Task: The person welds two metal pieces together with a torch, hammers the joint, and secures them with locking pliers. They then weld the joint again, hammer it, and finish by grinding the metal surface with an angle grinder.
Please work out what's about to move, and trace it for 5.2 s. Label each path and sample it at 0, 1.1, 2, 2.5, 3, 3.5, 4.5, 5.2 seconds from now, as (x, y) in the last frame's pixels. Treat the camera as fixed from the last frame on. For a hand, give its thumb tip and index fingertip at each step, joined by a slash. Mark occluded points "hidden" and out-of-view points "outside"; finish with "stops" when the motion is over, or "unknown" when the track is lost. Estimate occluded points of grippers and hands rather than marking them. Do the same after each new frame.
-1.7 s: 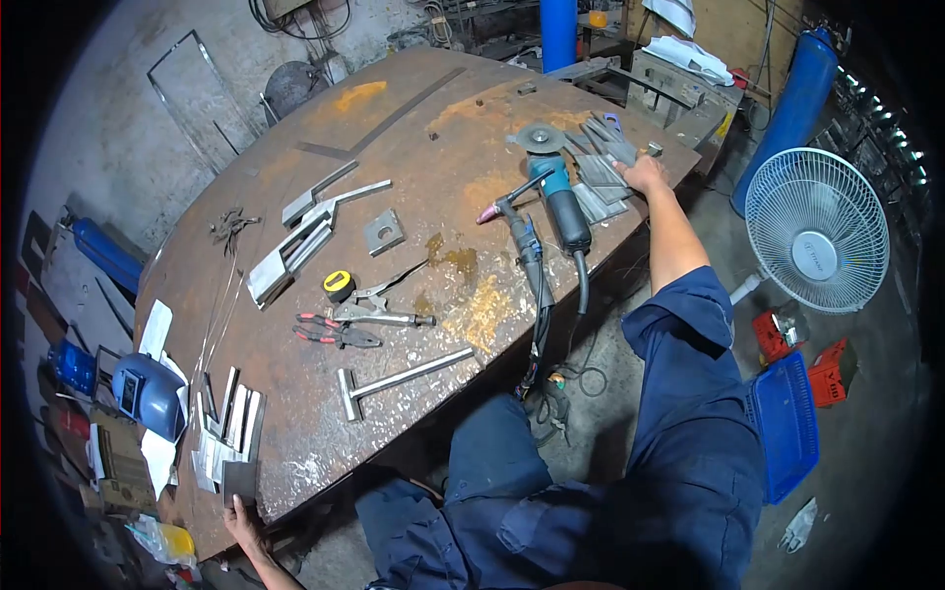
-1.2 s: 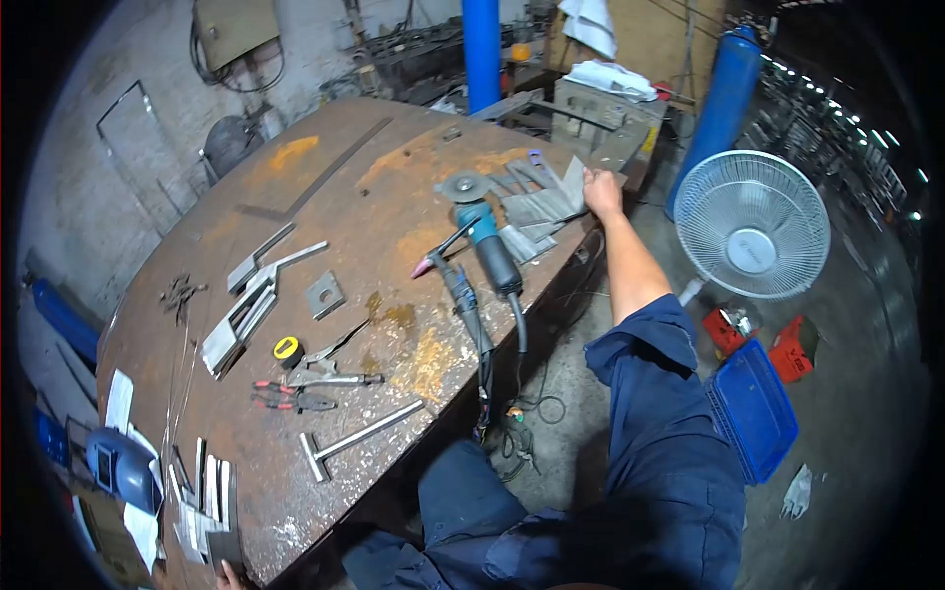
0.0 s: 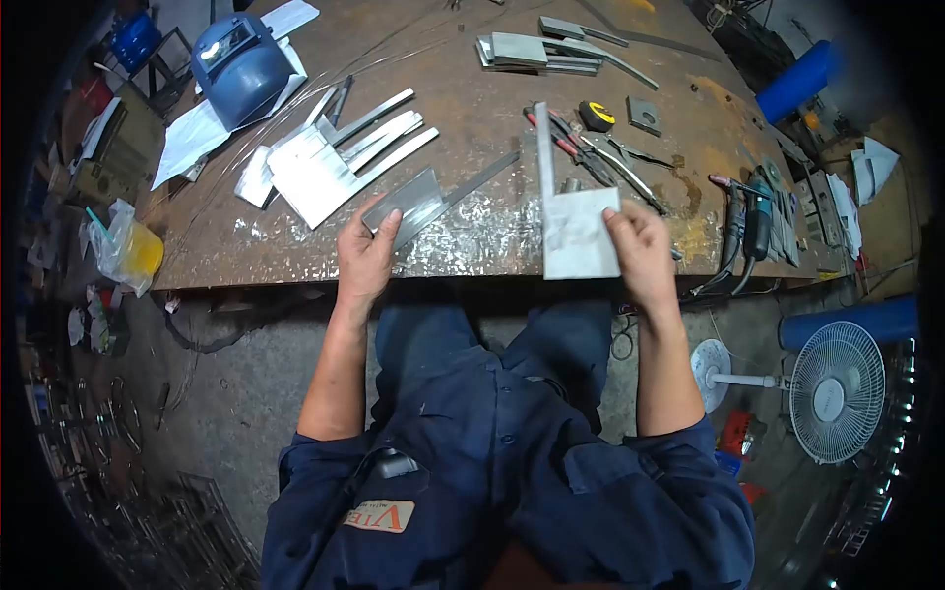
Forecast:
steel plate with long bar: (413, 204) (429, 207) (411, 278) (416, 282) (407, 298) (417, 284) stops
shiny steel plate with long bar: (577, 229) (653, 176) stops
teal angle grinder: hidden (759, 200) (835, 295) (726, 265) (654, 195) (558, 200) (495, 216) (486, 226)
left hand: (396, 213)/(391, 196) (413, 214)/(396, 203) (408, 284)/(389, 289) (417, 296)/(398, 298) (400, 291)/(404, 292) (420, 298)/(394, 283) (418, 288)/(391, 291) (419, 285)/(395, 288)
right hand: (607, 210)/(593, 212) (757, 216)/(773, 224) (839, 311)/(819, 268) (765, 272)/(714, 232) (624, 213)/(624, 175) (532, 256)/(566, 171) (493, 261)/(516, 190) (492, 266)/(515, 206)

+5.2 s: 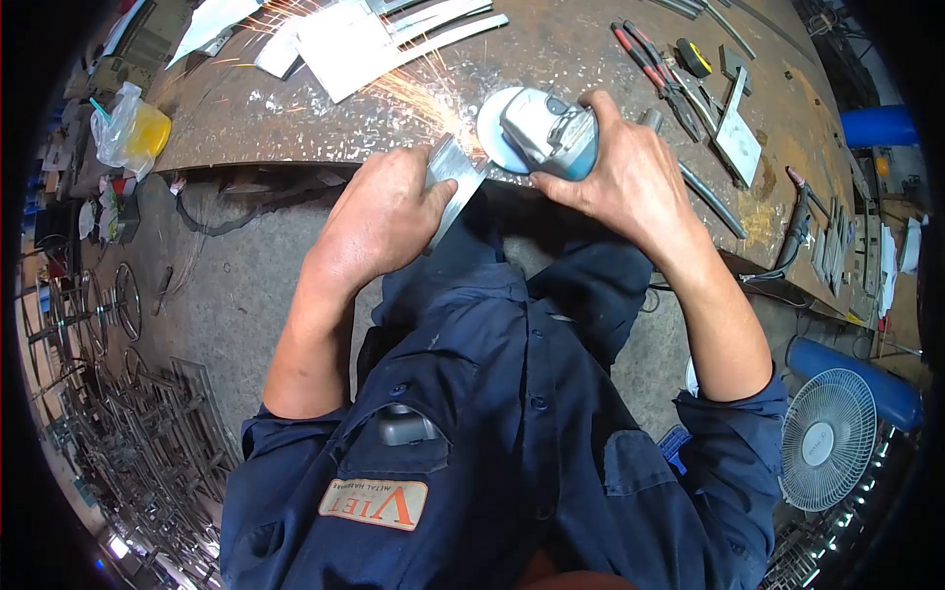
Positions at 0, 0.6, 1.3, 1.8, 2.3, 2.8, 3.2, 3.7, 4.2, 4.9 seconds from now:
steel plate with long bar: (455, 174) (454, 175) (453, 177) (454, 175) (455, 175) (453, 174) (452, 176) (451, 174) (468, 89) (488, 88)
teal angle grinder: (546, 134) (540, 145) (536, 149) (537, 143) (546, 139) (556, 124) (555, 128) (571, 95) (723, 133) (556, 191)
left hand: (454, 183)/(423, 181) (450, 184)/(425, 175) (455, 182)/(421, 178) (455, 180)/(413, 183) (456, 182)/(413, 185) (453, 180)/(415, 181) (447, 179)/(418, 178) (445, 179)/(418, 177) (464, 116)/(451, 94) (494, 147)/(481, 102)
right hand: (549, 179)/(592, 117) (544, 191)/(581, 121) (547, 191)/(580, 130) (543, 189)/(577, 118) (554, 183)/(591, 130) (560, 168)/(598, 110) (562, 169)/(597, 110) (575, 143)/(615, 89) (684, 169)/(742, 119) (537, 249)/(597, 157)

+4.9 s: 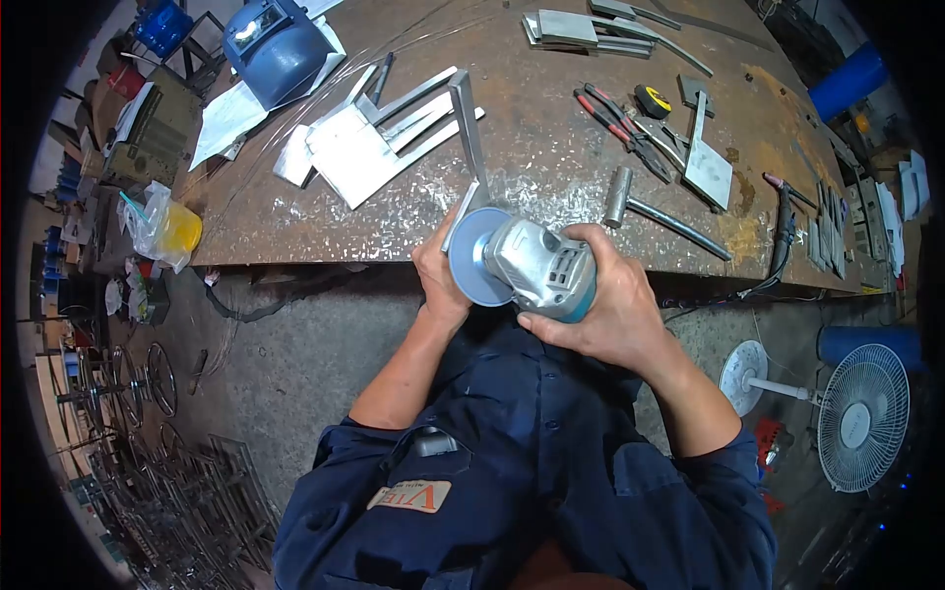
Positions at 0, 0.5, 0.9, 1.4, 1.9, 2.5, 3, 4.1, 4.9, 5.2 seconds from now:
steel plate with long bar: (474, 186) (476, 183) (478, 175) (481, 167) (481, 165) (484, 165) (483, 166) (485, 167) (485, 173) (484, 178)
teal angle grinder: (537, 270) (521, 260) (520, 248) (524, 235) (521, 233) (523, 232) (527, 231) (534, 225) (527, 241) (523, 247)
left hand: (488, 236)/(471, 200) (497, 251)/(481, 220) (506, 247)/(488, 213) (501, 241)/(484, 210) (500, 240)/(481, 211) (500, 241)/(482, 211) (500, 240)/(480, 204) (491, 232)/(474, 196) (502, 241)/(479, 201) (501, 244)/(480, 205)
right hand: (530, 319)/(567, 234) (515, 312)/(545, 220) (516, 300)/(545, 209) (518, 290)/(544, 199) (517, 287)/(543, 196) (518, 288)/(546, 197) (523, 285)/(550, 195) (536, 281)/(558, 189) (534, 299)/(548, 207) (527, 296)/(547, 203)

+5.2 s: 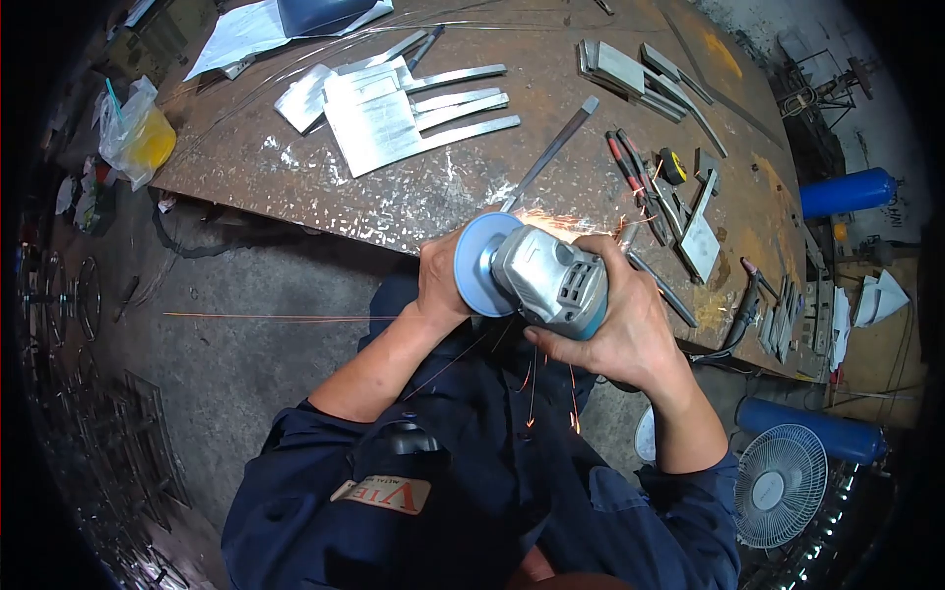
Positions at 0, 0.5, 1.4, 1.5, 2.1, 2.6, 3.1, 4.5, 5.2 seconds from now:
steel plate with long bar: (517, 195) (524, 185) (522, 185) (514, 196) (510, 197) (513, 193) (523, 183) (409, 205) (422, 213)
teal angle grinder: (548, 280) (556, 267) (555, 269) (544, 285) (544, 288) (550, 278) (558, 266) (746, 397) (756, 357)
left hand: (511, 265)/(506, 221) (512, 265)/(506, 219) (511, 261)/(507, 218) (512, 265)/(504, 220) (511, 265)/(506, 222) (512, 264)/(504, 218) (505, 254)/(503, 217) (403, 218)/(381, 211) (408, 223)/(384, 201)
right hand: (541, 330)/(581, 244) (543, 324)/(587, 238) (541, 327)/(586, 241) (536, 336)/(578, 246) (534, 342)/(574, 252) (539, 332)/(581, 242) (547, 319)/(591, 234) (764, 401)/(742, 367) (780, 359)/(754, 339)

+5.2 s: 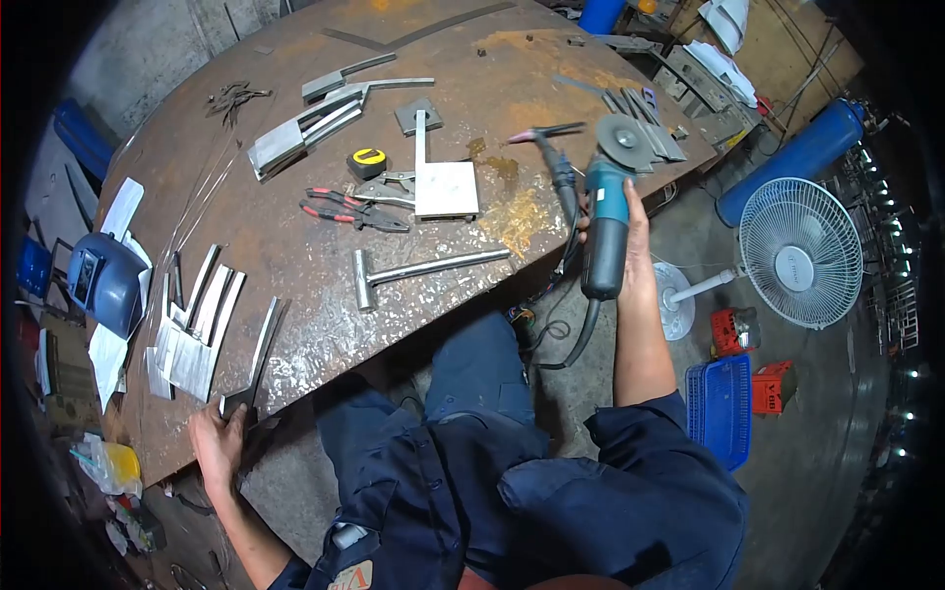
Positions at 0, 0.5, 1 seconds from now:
teal angle grinder: (610, 202) (608, 170) (593, 163)
right hand: (635, 176)/(592, 190) (628, 138)/(582, 166) (597, 219)/(621, 188)

